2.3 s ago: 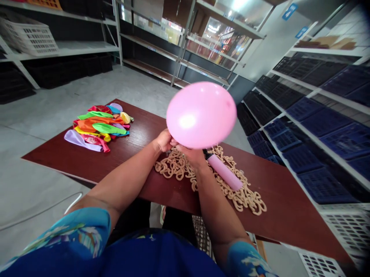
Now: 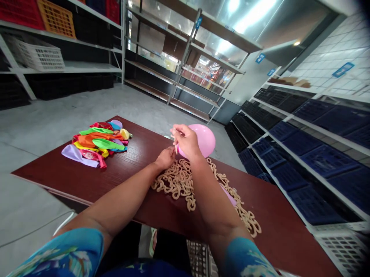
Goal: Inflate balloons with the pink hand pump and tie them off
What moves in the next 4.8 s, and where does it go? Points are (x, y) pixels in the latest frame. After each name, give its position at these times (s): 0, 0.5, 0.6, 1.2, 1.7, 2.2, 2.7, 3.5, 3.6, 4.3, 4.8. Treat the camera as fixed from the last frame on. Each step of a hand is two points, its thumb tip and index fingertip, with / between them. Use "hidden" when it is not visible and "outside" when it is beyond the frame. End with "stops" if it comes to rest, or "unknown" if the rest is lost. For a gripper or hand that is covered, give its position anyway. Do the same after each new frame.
pink balloon: (202, 141) (188, 127) (194, 134) (183, 137) (185, 135) (184, 138) (185, 139) (184, 134) (183, 137) (180, 140) (178, 140)
left hand: (177, 151)/(177, 155) (179, 151)/(175, 153) (181, 153)/(176, 155) (175, 150)/(174, 155) (178, 153)/(177, 157) (178, 154)/(176, 158) (180, 158)/(178, 161) (179, 154)/(178, 158) (179, 154)/(178, 159) (186, 161)/(181, 167) (185, 162)/(179, 167)
right hand: (174, 132)/(175, 127) (185, 154)/(182, 157) (184, 154)/(180, 155) (180, 157)/(179, 160) (181, 157)/(179, 156) (181, 158)/(180, 157) (181, 158)/(182, 160) (184, 155)/(183, 155) (183, 156)/(182, 154) (191, 154)/(190, 156) (190, 155)/(188, 156)

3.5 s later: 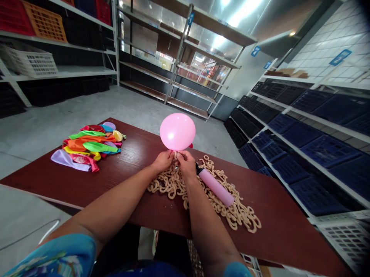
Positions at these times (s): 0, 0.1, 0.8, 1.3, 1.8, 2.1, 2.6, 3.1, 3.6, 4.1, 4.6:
pink balloon: (177, 132) (176, 135) (173, 138) (171, 138) (170, 131) (181, 128) (174, 136) hidden hidden hidden hidden
pale yellow balloon: (117, 135) (117, 135) (117, 135) (117, 135) (117, 135) (117, 135) (117, 135) (121, 137) (158, 140) (173, 154) (176, 151)
left hand: (174, 153)/(174, 157) (174, 153)/(174, 158) (181, 160)/(176, 166) (180, 160)/(174, 166) (170, 150)/(169, 152) (177, 145)/(175, 146) (145, 135)/(144, 130) (122, 136)/(120, 134) (157, 137)/(155, 137) (174, 146)/(175, 153) (170, 157)/(173, 159)
right hand: (178, 153)/(178, 153) (177, 154)/(176, 152) (186, 153)/(185, 154) (185, 153)/(184, 154) (176, 155)/(174, 156) (175, 156)/(173, 157) (174, 156)/(173, 157) (173, 156)/(172, 157) (175, 152)/(171, 153) (178, 152)/(178, 150) (181, 152)/(185, 146)

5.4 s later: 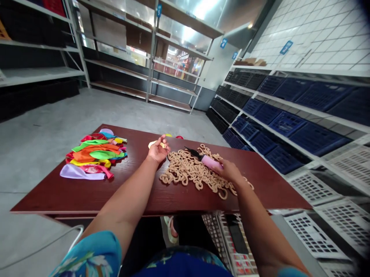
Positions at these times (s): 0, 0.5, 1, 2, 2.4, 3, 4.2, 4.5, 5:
pale yellow balloon: (153, 144) (151, 145) (154, 143) (153, 144) (153, 142) (152, 138) (178, 83) (186, 101) (168, 44)
pink hand pump: (210, 162) (198, 165) (196, 163) (188, 161) (182, 154) (185, 153) (198, 149) stops
left hand: (162, 138)/(165, 136) (162, 139)/(162, 135) (165, 140)/(166, 136) (163, 140)/(163, 137) (154, 136)/(156, 137) (156, 125)/(162, 134) (187, 105)/(184, 103) (193, 118)/(191, 117) (179, 81)/(175, 80)
right hand: (213, 166)/(216, 161) (206, 175)/(208, 163) (202, 173)/(205, 162) (195, 171)/(196, 160) (189, 163)/(190, 151) (184, 162)/(189, 153) (191, 159)/(194, 152) stops

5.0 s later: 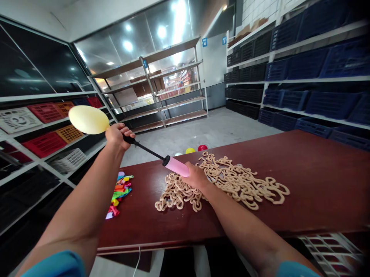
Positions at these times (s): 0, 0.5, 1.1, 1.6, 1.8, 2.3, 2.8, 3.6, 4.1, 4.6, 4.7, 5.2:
pale yellow balloon: (89, 120) (135, 134) (103, 123) (129, 131) (99, 124) (127, 126) (94, 116) (120, 128) (91, 113) (124, 127) (105, 123) (102, 117)
left hand: (125, 126)/(121, 127) (158, 144)/(155, 142) (136, 131)/(130, 134) (155, 140)/(151, 143) (135, 132)/(130, 135) (155, 138)/(151, 140) (134, 130)/(128, 132) (152, 140)/(146, 142) (133, 128)/(128, 130) (155, 142)/(150, 144) (147, 139)/(142, 140) (142, 133)/(136, 134)

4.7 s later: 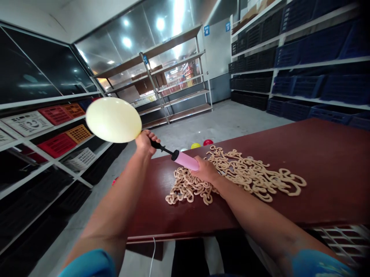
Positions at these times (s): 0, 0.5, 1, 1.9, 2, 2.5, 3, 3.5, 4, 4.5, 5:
pale yellow balloon: (114, 120) (110, 114) (122, 122) (136, 119) (126, 120) (98, 122) (123, 124) (101, 127) (131, 131) (94, 126) (135, 130)
left hand: (155, 134)/(150, 136) (149, 128)/(144, 130) (158, 135)/(153, 137) (165, 137)/(161, 141) (160, 135)/(156, 138) (144, 132)/(140, 135) (157, 138)/(153, 140) (143, 134)/(138, 137) (160, 143)/(156, 145) (138, 137)/(133, 139) (162, 143)/(158, 146)

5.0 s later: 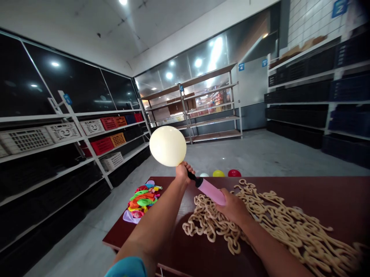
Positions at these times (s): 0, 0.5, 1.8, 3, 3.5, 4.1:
pale yellow balloon: (168, 146) (139, 137) (160, 159) (180, 165) (187, 163) (207, 164)
pink hand pump: (210, 190) (212, 192) (210, 192) (278, 225) (256, 218) (256, 218)
left hand: (188, 164)/(185, 165) (167, 153)/(162, 154) (187, 169)/(184, 170) (190, 189)/(187, 191) (193, 190)/(190, 188) (200, 194)/(197, 199)
right hand: (219, 202)/(219, 194) (219, 203)/(218, 193) (218, 204)/(218, 192) (232, 199)/(231, 192) (192, 200)/(191, 189) (193, 189)/(191, 189)

